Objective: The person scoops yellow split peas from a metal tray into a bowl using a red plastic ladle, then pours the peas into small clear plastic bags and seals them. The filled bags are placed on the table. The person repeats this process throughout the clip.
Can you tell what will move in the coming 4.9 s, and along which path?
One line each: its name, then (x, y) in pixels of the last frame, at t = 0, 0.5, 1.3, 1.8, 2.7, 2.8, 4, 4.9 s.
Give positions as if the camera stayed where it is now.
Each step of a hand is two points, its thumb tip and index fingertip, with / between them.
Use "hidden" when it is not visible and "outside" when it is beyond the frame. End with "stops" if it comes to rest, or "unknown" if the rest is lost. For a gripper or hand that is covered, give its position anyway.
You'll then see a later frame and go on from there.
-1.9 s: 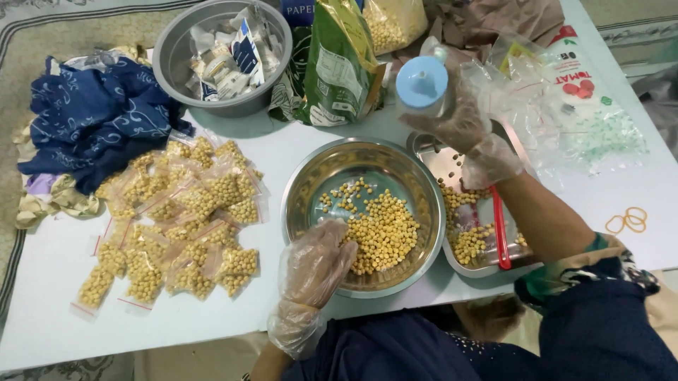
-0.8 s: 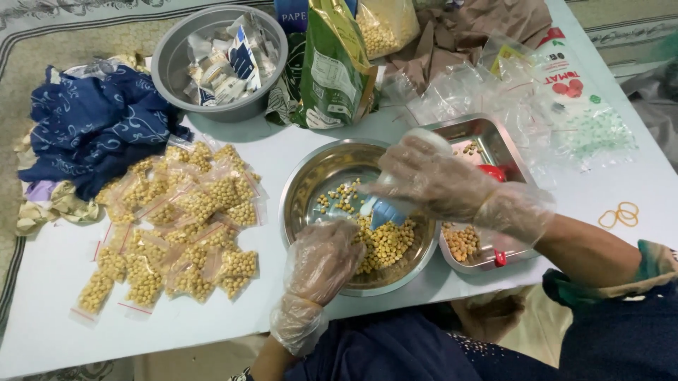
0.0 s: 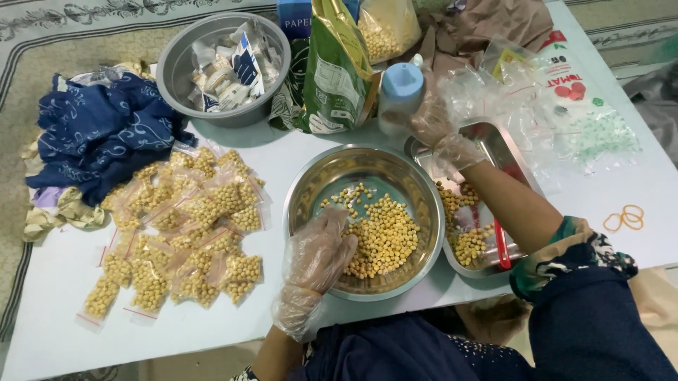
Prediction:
loose yellow peas: (379, 234) (375, 237) (372, 244) (372, 242) (361, 217) (353, 211) (372, 248) (382, 235)
left hand: (348, 237)/(344, 209) (374, 219)/(365, 170) (356, 239)/(362, 226) (360, 240)/(358, 228) (340, 250)/(348, 228) (371, 270)/(364, 223) (346, 263)/(332, 241) (375, 266)/(360, 244)
right hand: (385, 117)/(408, 71) (411, 148)/(417, 132) (368, 243)/(365, 228) (378, 247)/(363, 230) (387, 232)/(365, 204) (401, 253)/(363, 210) (362, 225)/(359, 199) (388, 263)/(369, 222)

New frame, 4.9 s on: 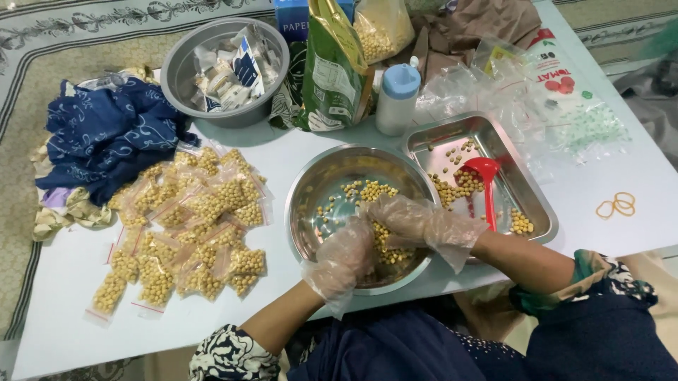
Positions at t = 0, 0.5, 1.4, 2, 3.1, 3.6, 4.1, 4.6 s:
loose yellow peas: (379, 224) (368, 224) (371, 246) (375, 246) (362, 233) stops
left hand: (373, 255)/(358, 234) (373, 274)/(350, 227) (360, 246)/(352, 238) (362, 257)/(353, 240) (429, 243)/(431, 204) (471, 212)/(469, 186) (517, 156)/(499, 133) (509, 152)/(487, 136)
right hand: (386, 253)/(367, 214) (389, 263)/(358, 213) (374, 244)/(372, 225) (383, 245)/(363, 225) (436, 228)/(434, 212) (533, 158)/(535, 147) (499, 115)/(516, 105) (533, 108)/(544, 96)

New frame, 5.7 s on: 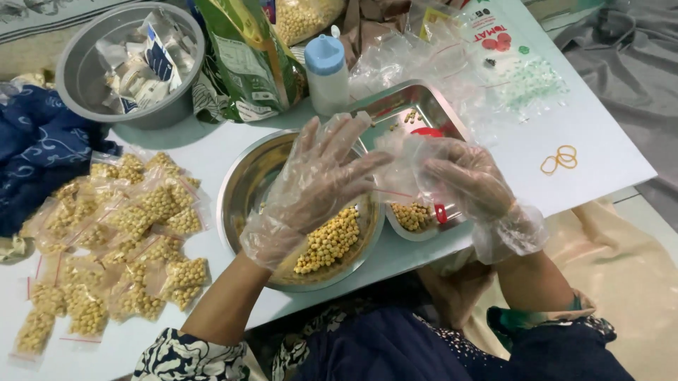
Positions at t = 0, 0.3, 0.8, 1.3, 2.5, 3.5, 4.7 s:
small clear zip bag: (403, 169) (390, 197) (392, 243) (336, 257) (276, 279) (295, 278) (300, 277)
small clear zip bag: (408, 176) (396, 202) (402, 252) (378, 265) (382, 247) (373, 264) (373, 264)
left hand: (371, 186)/(392, 148) (366, 206)/(380, 192) (380, 252)/(382, 260) (344, 275)/(346, 262) (266, 296)/(267, 287) (292, 293)/(290, 285) (300, 280)/(290, 290)
right hand: (430, 163)/(424, 160) (405, 190)/(405, 189) (415, 237)/(407, 216) (404, 269)/(395, 243) (375, 246)/(381, 248) (372, 271)/(374, 262) (318, 282)/(315, 275)

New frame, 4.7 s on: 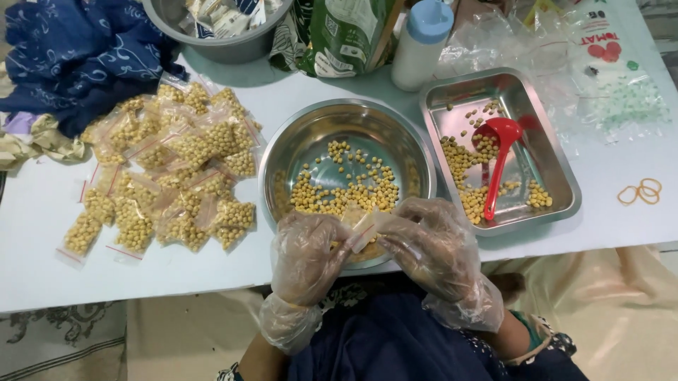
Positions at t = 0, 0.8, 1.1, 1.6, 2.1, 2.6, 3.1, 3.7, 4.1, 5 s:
small clear zip bag: (362, 230) (352, 248) (354, 253) (351, 244) (343, 241) (332, 233) (334, 242) (318, 232) (335, 231) (341, 225)
left hand: (359, 233)/(346, 241) (366, 284)/(353, 216) (373, 286)/(372, 226) (363, 260)/(358, 219) (359, 253)/(353, 221) (358, 248)/(338, 226) (363, 267)/(349, 226) (336, 252)/(327, 208) (336, 250)/(340, 213) (360, 243)/(347, 210)
right hand: (382, 237)/(381, 230) (377, 245)/(365, 244) (376, 248)/(369, 247) (368, 242)/(364, 243) (355, 256)/(355, 238) (364, 218)/(361, 206) (347, 244)/(337, 236) (355, 217)/(346, 188) (363, 230)/(363, 217) (371, 225)/(355, 195)

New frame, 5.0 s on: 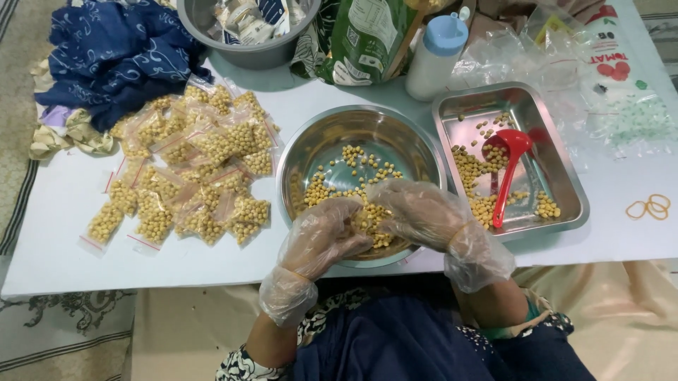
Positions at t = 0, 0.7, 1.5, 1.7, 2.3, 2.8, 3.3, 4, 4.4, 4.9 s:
left hand: (372, 243)/(360, 210) (372, 241)/(360, 210) (372, 236)/(355, 214) (365, 240)/(358, 208) (369, 241)/(360, 208) (384, 241)/(361, 216) (378, 242)/(369, 205) (395, 241)/(394, 217) (373, 243)/(374, 213) (375, 252)/(365, 211)
right hand: (383, 226)/(369, 196) (375, 217)/(364, 202) (370, 220)/(358, 211) (380, 204)/(369, 197) (377, 227)/(373, 218) (375, 226)/(359, 210) (373, 223)/(362, 207) (378, 216)/(372, 211) (387, 216)/(370, 222) (369, 241)/(366, 214)

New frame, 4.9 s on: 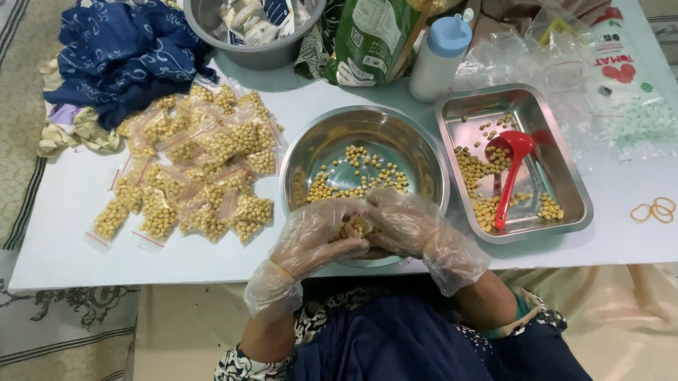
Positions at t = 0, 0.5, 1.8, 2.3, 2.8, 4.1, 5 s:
small clear zip bag: (356, 228) (351, 224) (369, 212) (373, 210) (372, 213) (372, 237) (373, 233)
left hand: (376, 250)/(366, 209) (372, 244)/(363, 209) (372, 227)/(379, 206) (390, 230)/(378, 188) (376, 224)/(369, 213) (375, 219)/(366, 235) (373, 222)/(372, 229)
right hand: (370, 240)/(367, 213) (375, 210)/(367, 198) (379, 207)/(383, 182) (367, 224)/(375, 205) (366, 222)/(376, 212) (369, 228)/(383, 234) (369, 230)/(376, 231)

